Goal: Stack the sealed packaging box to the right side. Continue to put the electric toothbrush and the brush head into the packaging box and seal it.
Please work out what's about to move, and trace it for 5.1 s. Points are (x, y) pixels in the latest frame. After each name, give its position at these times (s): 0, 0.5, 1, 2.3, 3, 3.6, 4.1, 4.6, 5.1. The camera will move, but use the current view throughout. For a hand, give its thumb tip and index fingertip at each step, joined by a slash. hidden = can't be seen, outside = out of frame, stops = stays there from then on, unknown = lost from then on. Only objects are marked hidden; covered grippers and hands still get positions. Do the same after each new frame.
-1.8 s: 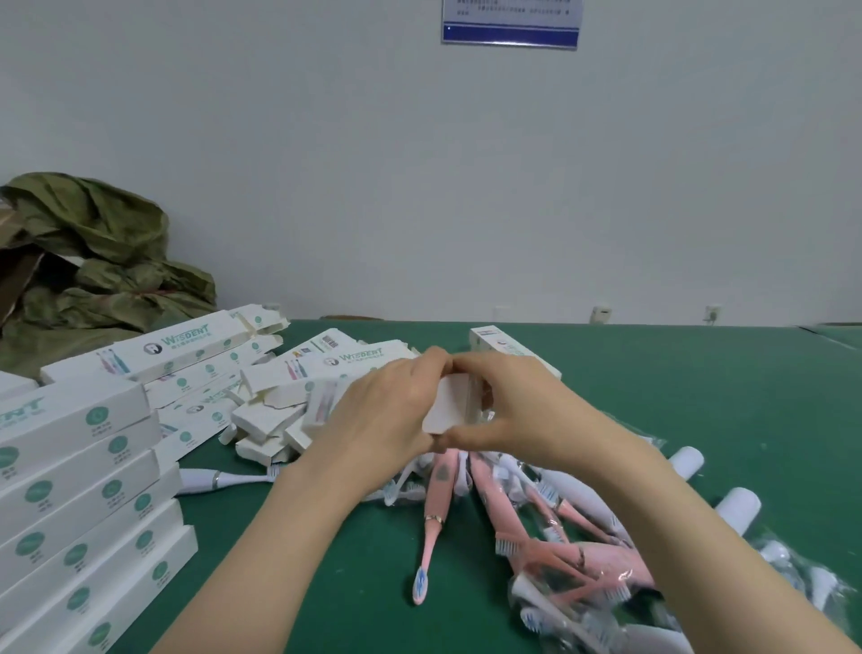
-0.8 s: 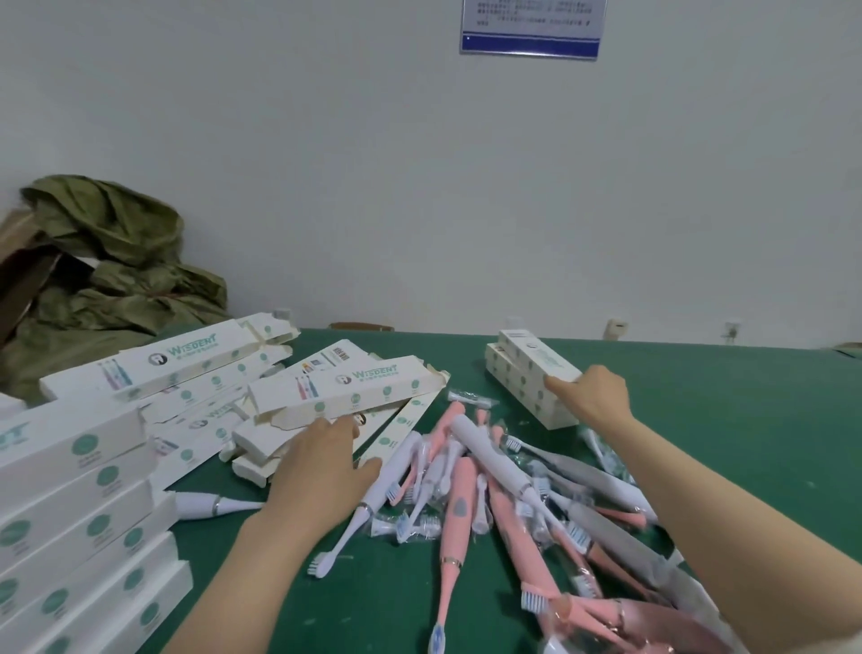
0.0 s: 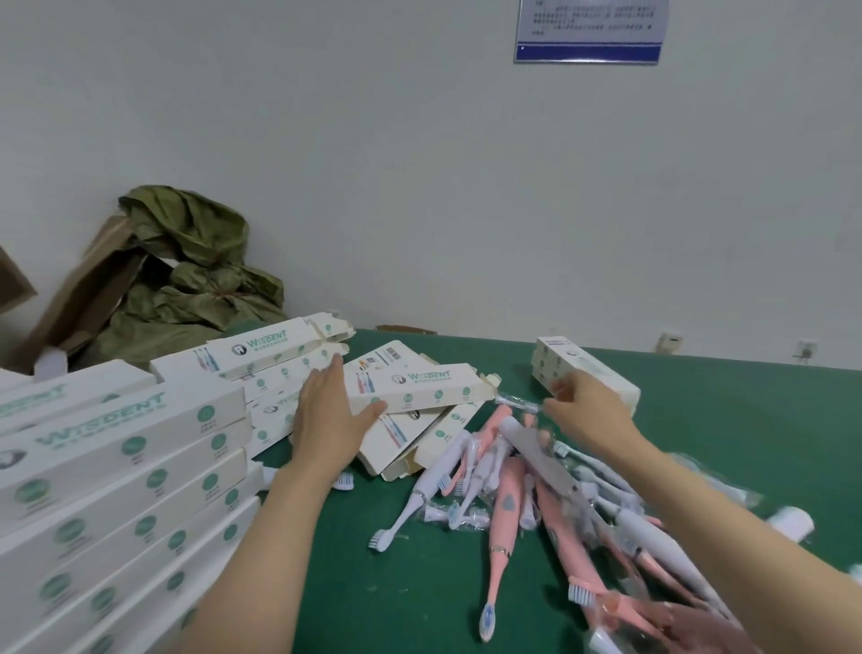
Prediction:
white Wisdent toothbrush box: (411, 387) (448, 323) (470, 330) (453, 289) (519, 376) (511, 371) (504, 370) (406, 446) (401, 436)
white electric toothbrush: (544, 464) (544, 464) (544, 464) (544, 464) (544, 464) (544, 464) (544, 464) (544, 471) (571, 340)
left hand: (383, 398)/(332, 350) (473, 353)/(446, 231) (497, 351)/(485, 307) (514, 304)/(453, 258) (555, 417)/(537, 312) (516, 392)/(521, 395) (534, 389)/(525, 353) (478, 374)/(478, 354) (464, 389)/(437, 353)
right hand: (551, 401)/(551, 386) (435, 386)/(452, 294) (508, 330)/(475, 291) (526, 308)/(504, 300) (507, 329)/(521, 328) (535, 345)/(521, 343) (531, 335)/(511, 335) (528, 411)/(539, 426) (567, 308)/(573, 318)

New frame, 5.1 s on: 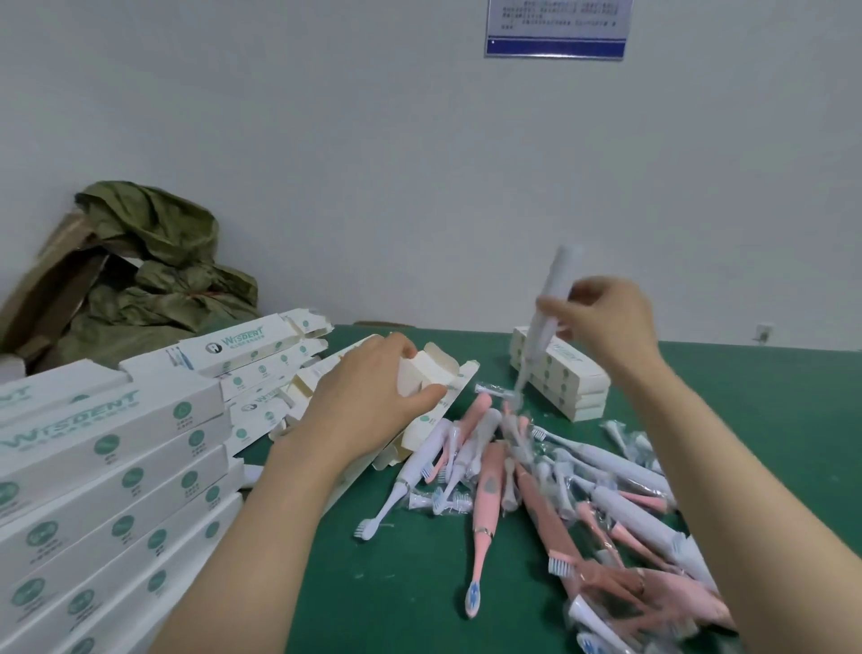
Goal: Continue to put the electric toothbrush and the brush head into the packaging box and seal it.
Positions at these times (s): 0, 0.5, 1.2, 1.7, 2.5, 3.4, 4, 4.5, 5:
white Wisdent toothbrush box: (384, 425) (384, 460) (375, 458) (379, 462) (402, 466) (397, 460) (395, 452) (394, 452) (405, 450)
white electric toothbrush: (543, 325) (487, 325) hidden hidden hidden hidden hidden hidden hidden
white brush head in clear wrapper: hidden hidden (480, 438) (480, 427) (481, 355) (485, 321) (467, 328) hidden hidden
left hand: (444, 378)/(416, 344) (461, 370)/(433, 342) (452, 358)/(421, 326) (458, 367)/(428, 333) (492, 405)/(465, 357) (487, 391)/(459, 342) (483, 384)/(460, 333) (467, 378)/(456, 345) (487, 388)/(456, 331)
right hand: (539, 297)/(545, 306) (494, 309)/(492, 309) (488, 416)/(486, 408) (490, 424)/(494, 424) (496, 340)/(493, 342) (478, 331)/(476, 348) (437, 344)/(451, 351) (442, 342)/(430, 343) (509, 462)/(528, 470)

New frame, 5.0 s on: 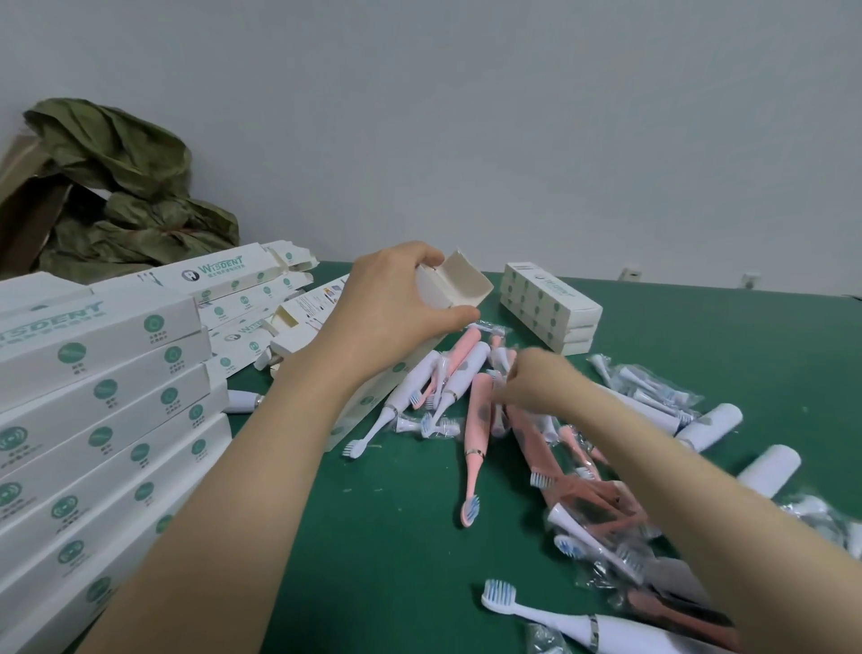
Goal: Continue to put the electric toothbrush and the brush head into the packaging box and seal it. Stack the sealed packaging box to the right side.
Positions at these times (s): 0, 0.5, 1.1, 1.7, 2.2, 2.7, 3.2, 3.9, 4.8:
white Wisdent toothbrush box: (393, 371) (390, 366) (392, 371) (394, 381) (405, 356) (450, 296) (462, 294) (461, 303) (516, 230)
white Wisdent toothbrush box: hidden hidden hidden hidden hidden (345, 352) (345, 352) (345, 352) (372, 333)
white brush head in clear wrapper: (500, 411) (499, 358) (470, 264) (469, 246) hidden hidden hidden hidden hidden
left hand: (479, 308)/(448, 250) (481, 305)/(453, 252) (484, 305)/(458, 259) (484, 309)/(468, 266) (480, 317)/(467, 261) (505, 299)/(457, 217) (488, 288)/(469, 268) (489, 330)/(462, 297) (462, 314)/(440, 274)
right hand: (497, 389)/(516, 396) (506, 361)/(503, 369) (478, 267)/(480, 261) (466, 262)/(470, 237) (464, 286)/(433, 283) (495, 279)/(512, 314) (494, 276)/(467, 279) (494, 279)/(469, 262) (546, 276)/(585, 243)

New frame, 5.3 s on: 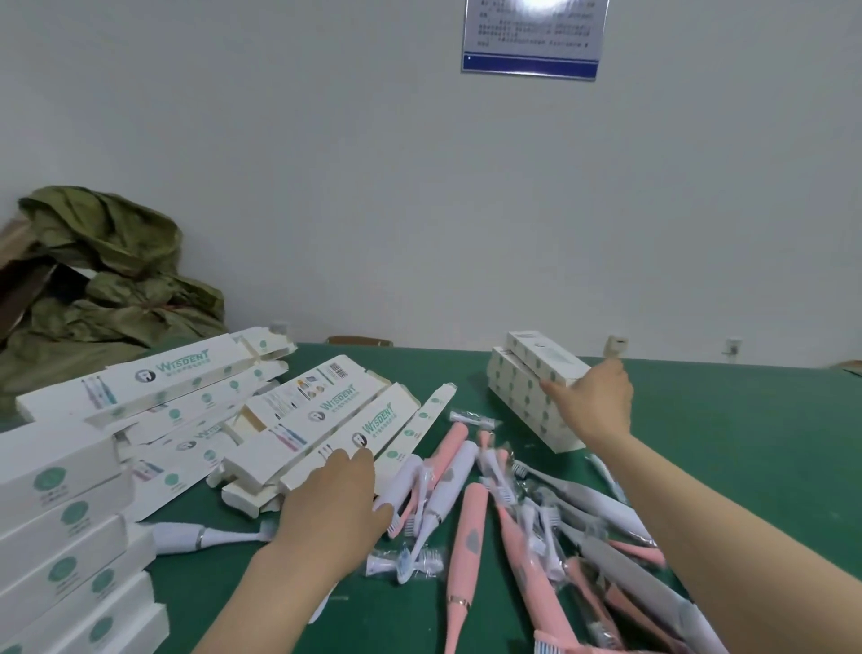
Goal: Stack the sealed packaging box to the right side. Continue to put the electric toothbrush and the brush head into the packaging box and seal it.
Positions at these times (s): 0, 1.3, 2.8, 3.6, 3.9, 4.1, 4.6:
white Wisdent toothbrush box: (353, 438) (425, 353) (357, 440) (388, 373) (377, 363) (376, 334) (421, 350)
left hand: (392, 481)/(374, 461) (404, 441)/(374, 368) (428, 361)/(411, 297) (437, 402)/(404, 341) (430, 383)/(404, 338) (449, 364)/(386, 285) (327, 369)/(275, 305)
right hand: (542, 379)/(597, 373) (405, 367)/(383, 367) (407, 425)/(375, 395) (424, 354)/(396, 302) (397, 364)/(381, 306) (456, 318)/(422, 287) (523, 333)/(519, 346)

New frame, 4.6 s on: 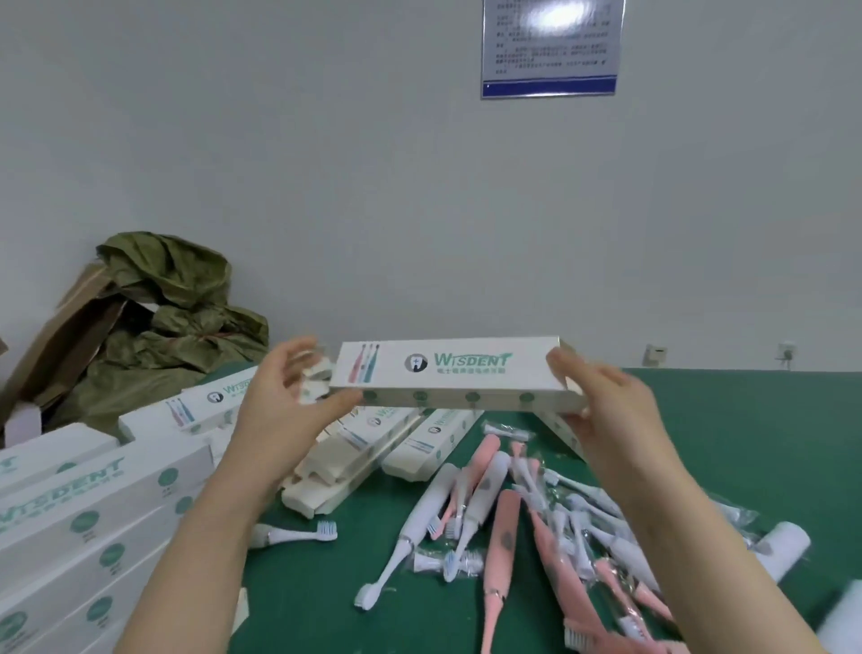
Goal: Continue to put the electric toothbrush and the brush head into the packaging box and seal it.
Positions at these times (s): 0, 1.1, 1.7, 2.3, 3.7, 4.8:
white Wisdent toothbrush box: (455, 373) (458, 410) (433, 428) (420, 417) (437, 484) (475, 457)
pink electric toothbrush: (500, 564) (500, 564) (500, 564) (503, 537) (480, 449) hidden
left hand: (376, 392)/(331, 340) (509, 412)/(481, 392) (464, 430)/(465, 385) (450, 413)/(447, 367) (490, 439)/(484, 397) (511, 475)/(499, 419)
right hand: (545, 355)/(542, 366) (501, 375)/(499, 383) (518, 454)/(530, 483) (501, 501)/(505, 513) (486, 410)/(481, 423) (541, 439)/(525, 436)

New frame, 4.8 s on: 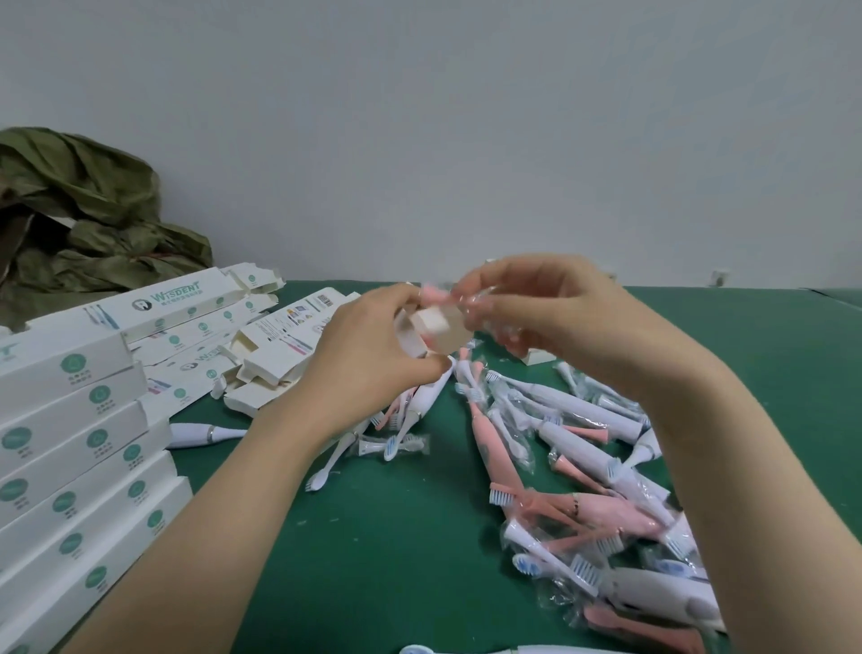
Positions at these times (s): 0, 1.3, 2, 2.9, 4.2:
white Wisdent toothbrush box: (411, 340) (391, 317) (388, 311) (399, 314) (410, 301)
pink brush head in clear wrapper: (458, 299) (398, 317) hidden hidden hidden
pink brush head in clear wrapper: (465, 361) (465, 361) (472, 334) (410, 287) hidden
left hand: (445, 355)/(437, 304) (428, 333)/(404, 264) (419, 330)/(402, 263) (440, 330)/(422, 247) (464, 324)/(412, 219)
right hand: (472, 312)/(455, 307) (484, 265)/(449, 264) (481, 321)/(481, 334) (422, 297)/(400, 264) (448, 249)/(429, 257)

